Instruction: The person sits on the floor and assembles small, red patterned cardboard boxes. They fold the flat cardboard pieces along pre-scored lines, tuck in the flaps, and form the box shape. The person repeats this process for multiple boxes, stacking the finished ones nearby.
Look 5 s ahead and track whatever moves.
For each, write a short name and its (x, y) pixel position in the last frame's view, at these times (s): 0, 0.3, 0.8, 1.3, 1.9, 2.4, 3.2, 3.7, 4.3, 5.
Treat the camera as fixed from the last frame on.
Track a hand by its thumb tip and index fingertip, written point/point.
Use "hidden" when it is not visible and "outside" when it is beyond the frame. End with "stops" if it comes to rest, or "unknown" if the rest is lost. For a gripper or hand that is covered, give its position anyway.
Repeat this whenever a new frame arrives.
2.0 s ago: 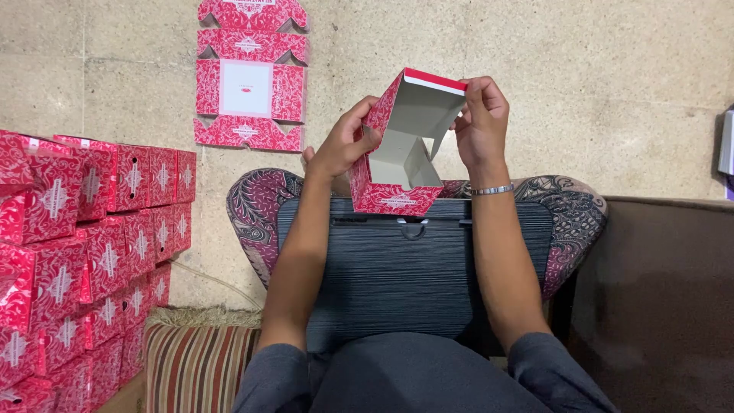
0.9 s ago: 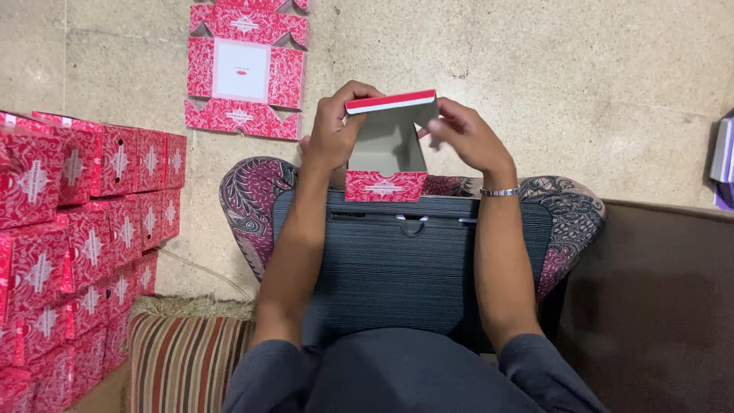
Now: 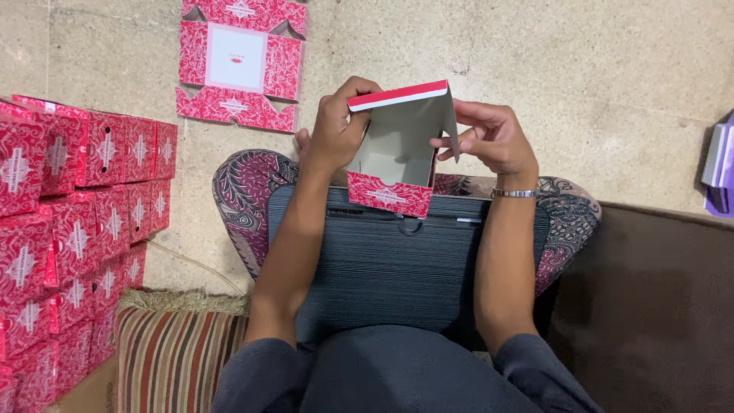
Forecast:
red patterned cardboard box: (397, 149) (394, 144) (392, 142) (394, 141) (395, 143) (394, 143) (394, 143) (398, 152) (393, 163) (387, 171)
left hand: (373, 101)/(385, 96) (373, 100)/(384, 96) (373, 96)/(384, 94) (376, 96)/(386, 95) (374, 95)/(383, 96) (368, 95)/(380, 94) (369, 94)/(379, 92) (381, 107)/(394, 104) (384, 139)/(399, 124) (372, 145)/(388, 139)
right hand: (457, 150)/(446, 105) (426, 124)/(434, 102) (416, 116)/(432, 104) (416, 112)/(432, 105) (420, 118)/(433, 107) (429, 118)/(435, 104) (435, 120)/(435, 106) (464, 120)/(466, 100) (431, 143)/(424, 130) (421, 148)/(416, 143)

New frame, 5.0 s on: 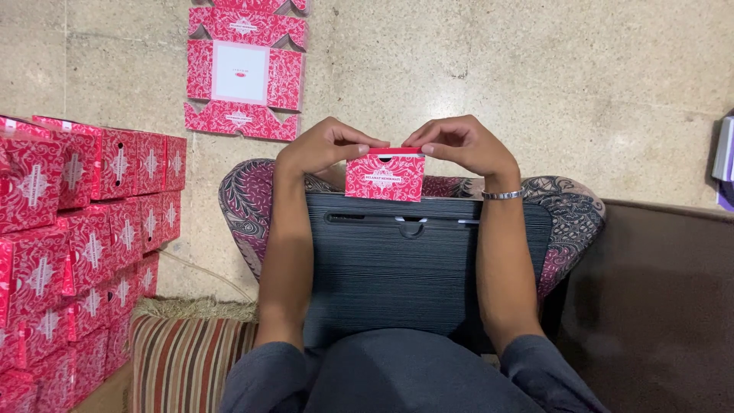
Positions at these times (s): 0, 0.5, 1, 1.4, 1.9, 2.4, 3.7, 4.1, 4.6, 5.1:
red patterned cardboard box: (385, 176) (381, 176) (383, 176) (391, 163) (396, 101) (412, 94) outside outside outside outside
left hand: (370, 151)/(386, 145) (371, 156)/(385, 149) (365, 126)/(374, 128) (362, 144)/(356, 112) (350, 128)/(341, 78) (368, 116)/(357, 97) (400, 144)/(397, 114) (387, 151)/(389, 120) (384, 153)/(386, 122) (390, 149)/(392, 121)
right hand: (418, 152)/(412, 147) (416, 163)/(407, 156) (411, 172)/(412, 161) (419, 183)/(418, 183) (440, 111)/(435, 76) (466, 91)/(462, 52) outside outside outside outside

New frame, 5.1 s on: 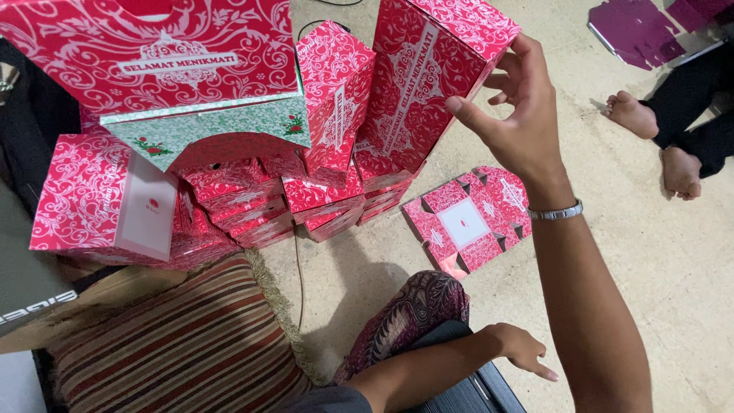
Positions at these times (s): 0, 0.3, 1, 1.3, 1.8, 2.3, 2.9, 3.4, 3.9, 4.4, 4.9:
red patterned cardboard box: (440, 62) (439, 63) (438, 62) (435, 62) (317, 2) stops
left hand: (558, 380)/(542, 354) (559, 380)/(535, 360) (558, 380)/(526, 366) (559, 381)/(535, 361) (542, 381)/(528, 358) (515, 370)/(503, 349) (547, 398)/(527, 375) (517, 324)/(512, 293) (478, 273)/(488, 235) (464, 258)/(469, 239) (479, 244)/(476, 243)
right hand: (447, 99)/(492, 39) (446, 96)/(491, 37) (447, 97)/(493, 39) (447, 106)/(497, 33) (537, 210)/(566, 187) (532, 324)/(517, 318) (550, 354)/(525, 361) (529, 348)/(533, 329) (507, 347)/(506, 333) stops

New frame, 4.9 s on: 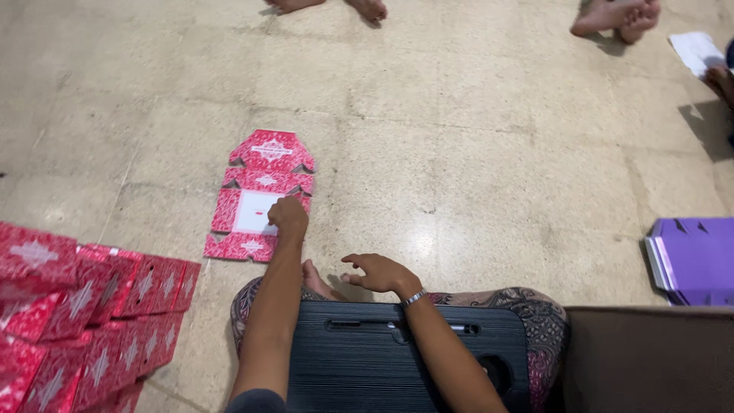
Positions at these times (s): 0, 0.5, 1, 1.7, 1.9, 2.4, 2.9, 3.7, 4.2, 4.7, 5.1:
flat red patterned box blank: (262, 198) (262, 198) (262, 198) (262, 198) (263, 199) (274, 191) (314, 165) (403, 320) (407, 320) (384, 334) (374, 338)
left hand: (291, 210)/(292, 210) (286, 206)/(290, 209) (292, 214)/(291, 212) (296, 226)/(274, 205) (303, 236)/(279, 209) (300, 202)/(296, 198) (256, 177)/(255, 167) (330, 307)/(330, 304) (334, 309)/(340, 277) (320, 304)/(327, 284) (293, 320)/(317, 334)
right hand: (344, 279)/(343, 264) (338, 283)/(337, 265) (342, 282)/(337, 265) (343, 281)/(338, 264) (342, 282)/(338, 264) (344, 283)/(340, 266) (359, 263)/(355, 242) (472, 215)/(418, 206) (455, 263)/(406, 250) (430, 297)/(400, 271) (412, 291)/(411, 296)

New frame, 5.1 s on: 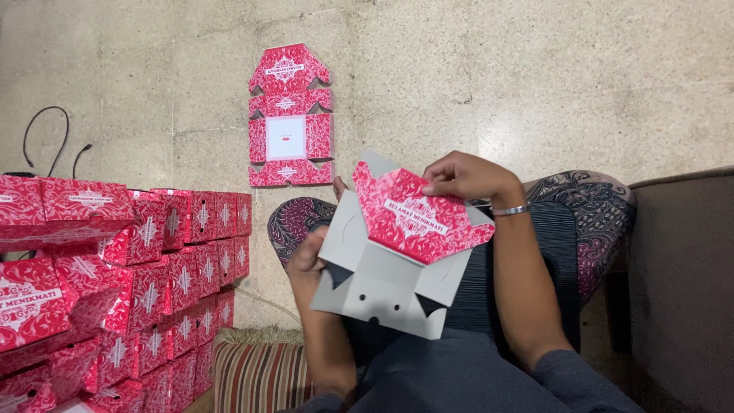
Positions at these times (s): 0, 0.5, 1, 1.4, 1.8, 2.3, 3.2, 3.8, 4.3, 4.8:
flat red patterned box blank: (399, 243) (411, 271) (400, 285) (404, 286) (403, 274) (398, 271) (399, 254) (415, 231) (415, 220) (412, 210)
left hand: (318, 235)/(345, 244) (389, 197)/(398, 206) (383, 211)/(397, 217) (380, 221)/(389, 221) (385, 210)/(381, 216) (386, 204)/(379, 211) (378, 186)/(381, 190) (363, 196)/(386, 161) (381, 211)/(401, 154) (359, 145)/(371, 145)
right hand: (427, 194)/(427, 199) (425, 225)/(441, 225) (408, 232)/(423, 232) (405, 232)/(414, 225) (389, 212)/(396, 212) (393, 207)/(405, 212) (423, 183)/(436, 190) (445, 159)/(450, 172) (449, 151)/(452, 164) (489, 115)/(444, 128)

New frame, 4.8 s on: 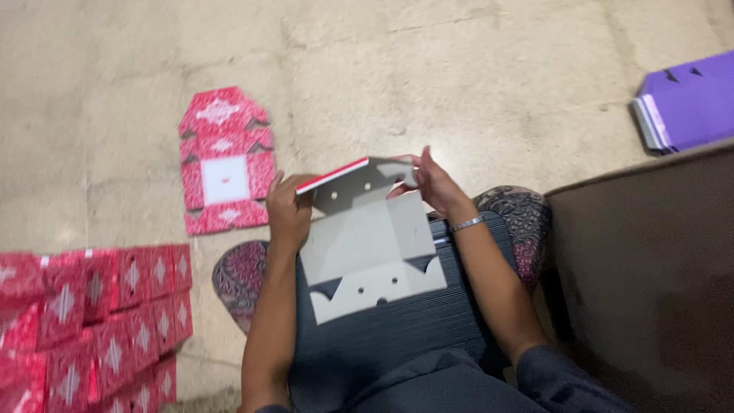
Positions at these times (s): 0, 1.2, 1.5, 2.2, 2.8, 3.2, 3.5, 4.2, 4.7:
flat red patterned box blank: (369, 239) (361, 235) (388, 255) (389, 304) (375, 300) (371, 291) (373, 268) (346, 176) (340, 188)
left hand: (311, 182)/(321, 180) (312, 197)/(297, 168) (323, 225)/(334, 213) (370, 275)/(364, 270) (360, 256)/(349, 253) (348, 248)/(333, 247) (343, 227)/(331, 228) (303, 183)/(318, 180) (303, 185)/(314, 175)
right hand: (426, 145)/(387, 159) (407, 203)/(394, 176) (398, 202)/(380, 185) (380, 266)/(380, 268) (365, 251)/(375, 255) (383, 236)/(395, 239) (387, 212)/(398, 220) (403, 168)/(397, 165) (375, 226)/(368, 157)

